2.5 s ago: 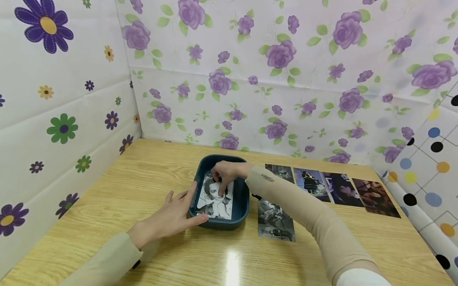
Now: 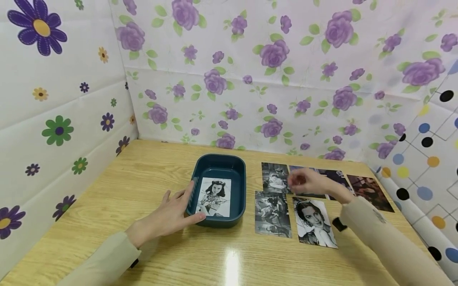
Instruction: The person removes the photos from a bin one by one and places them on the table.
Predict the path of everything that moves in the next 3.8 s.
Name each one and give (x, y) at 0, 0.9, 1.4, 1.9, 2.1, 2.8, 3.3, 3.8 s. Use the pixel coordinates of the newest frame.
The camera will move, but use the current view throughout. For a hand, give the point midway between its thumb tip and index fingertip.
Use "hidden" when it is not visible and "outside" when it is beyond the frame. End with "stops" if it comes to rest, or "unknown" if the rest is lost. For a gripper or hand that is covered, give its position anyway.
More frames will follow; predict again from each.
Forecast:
black-and-white photo of a long-haired woman on a white background: (214, 197) (214, 197) (214, 197) (213, 197) (212, 194) (241, 167) (313, 195) (365, 228)
right hand: (285, 187) (217, 179) (215, 187) (213, 186) (213, 184) (244, 156) (308, 179) (354, 205)

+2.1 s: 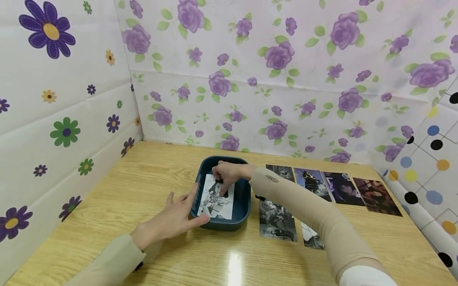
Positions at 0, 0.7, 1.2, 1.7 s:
black-and-white photo of a long-haired woman on a white background: (217, 196) (246, 169) (319, 198) (372, 232)
right hand: (217, 186) (248, 158) (313, 182) (361, 209)

